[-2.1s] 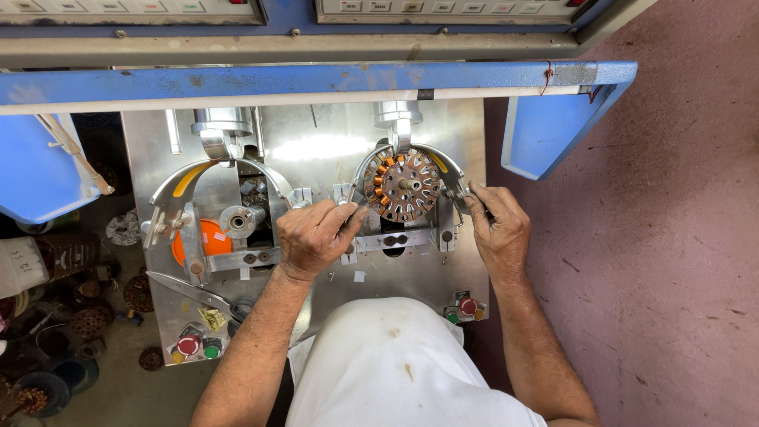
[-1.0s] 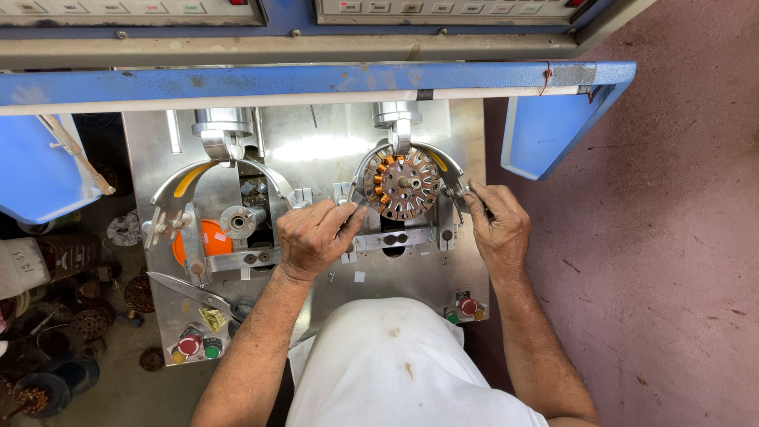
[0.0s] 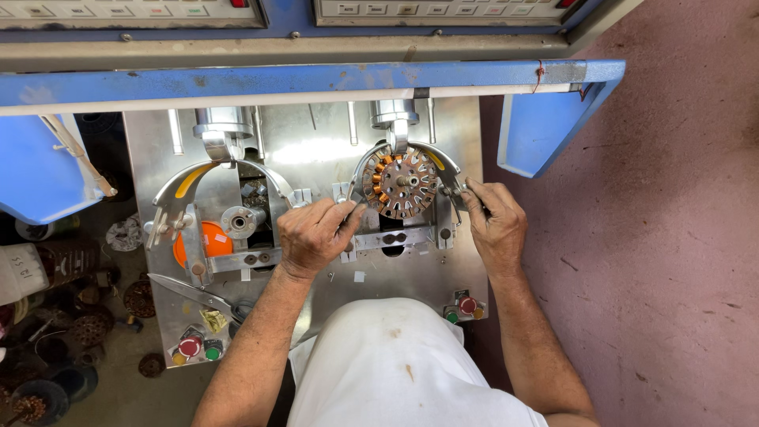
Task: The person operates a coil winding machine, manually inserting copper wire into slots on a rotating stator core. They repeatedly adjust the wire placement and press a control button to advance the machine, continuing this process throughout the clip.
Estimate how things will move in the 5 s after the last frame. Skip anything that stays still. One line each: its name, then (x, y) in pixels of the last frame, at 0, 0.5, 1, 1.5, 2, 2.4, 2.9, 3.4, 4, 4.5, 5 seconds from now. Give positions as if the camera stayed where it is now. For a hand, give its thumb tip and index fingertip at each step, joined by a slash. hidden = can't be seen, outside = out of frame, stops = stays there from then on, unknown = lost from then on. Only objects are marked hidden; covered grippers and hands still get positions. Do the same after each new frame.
left hand: (363, 207)/(350, 207) (365, 215)/(352, 216) (363, 210)/(350, 207) (360, 200)/(349, 202) (362, 200)/(349, 201) (363, 197)/(351, 197) (363, 196)/(351, 194) (363, 197)/(351, 195) (364, 200)/(352, 198) (371, 205)/(357, 200) (387, 217)/(379, 200)
right hand: (463, 195)/(467, 182) (467, 192)/(473, 180) (466, 192)/(471, 181) (463, 193)/(469, 180) (461, 191)/(468, 179) (466, 191)/(472, 176) (468, 190)/(471, 176) (467, 200)/(471, 184) (468, 229)/(475, 208) (439, 225)/(455, 203) (424, 214)/(426, 191)

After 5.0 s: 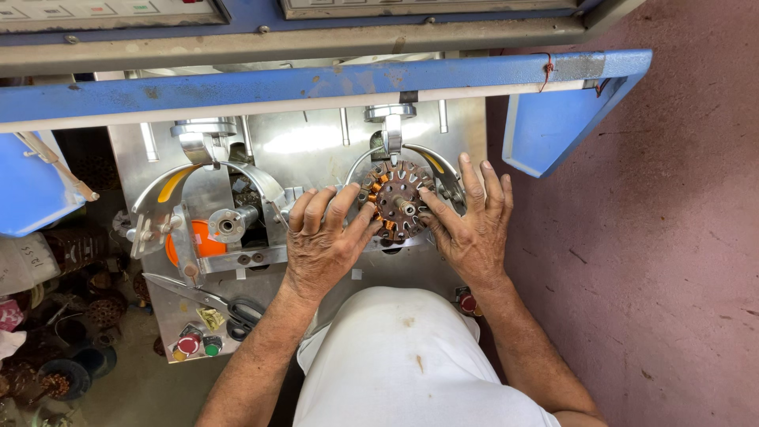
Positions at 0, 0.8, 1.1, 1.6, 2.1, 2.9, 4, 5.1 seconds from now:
round stator core with copper windings: (397, 202) (397, 181) (398, 176) (402, 181) (401, 181) (404, 181) (393, 179) (390, 179)
left hand: (379, 225)/(369, 208) (381, 216)/(369, 195) (382, 216)/(371, 201) (390, 235)/(369, 207) (387, 200)/(368, 176) (391, 199)/(375, 179) (350, 163)/(363, 159) (360, 162)/(368, 161)
right hand: (420, 220)/(421, 195) (447, 223)/(473, 187) (450, 270)/(484, 235) (497, 192)/(504, 169) (444, 96)/(442, 126) (423, 104)/(428, 132) (419, 125)/(430, 110) (408, 162)/(377, 156)

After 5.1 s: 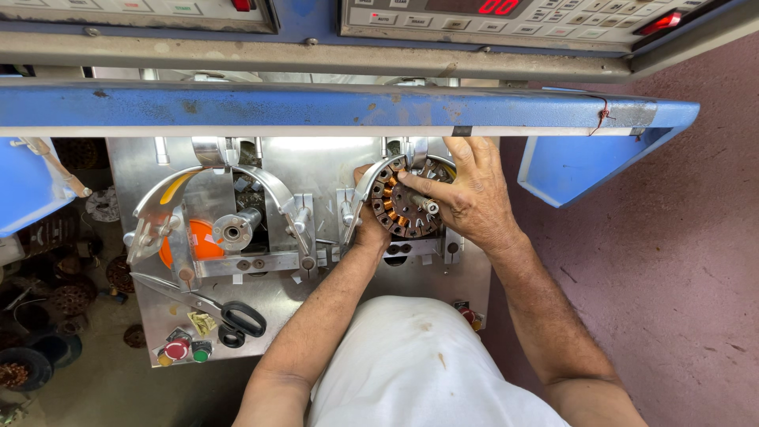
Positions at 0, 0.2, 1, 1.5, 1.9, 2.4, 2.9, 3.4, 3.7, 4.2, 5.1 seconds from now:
left hand: (377, 175)/(382, 173) (380, 176)/(382, 173) (386, 184)/(381, 172) (404, 217)/(392, 193) (398, 252)/(393, 221) (389, 260)/(386, 251) (397, 258)/(385, 247) (400, 252)/(389, 247) stops
right hand: (432, 183)/(403, 176) (436, 192)/(406, 183) (468, 320)/(470, 298) (457, 332)/(474, 309) (448, 331)/(471, 298) (467, 286)/(493, 258) (476, 210)/(483, 190) (470, 196)/(479, 183) (469, 196)/(477, 181) stops

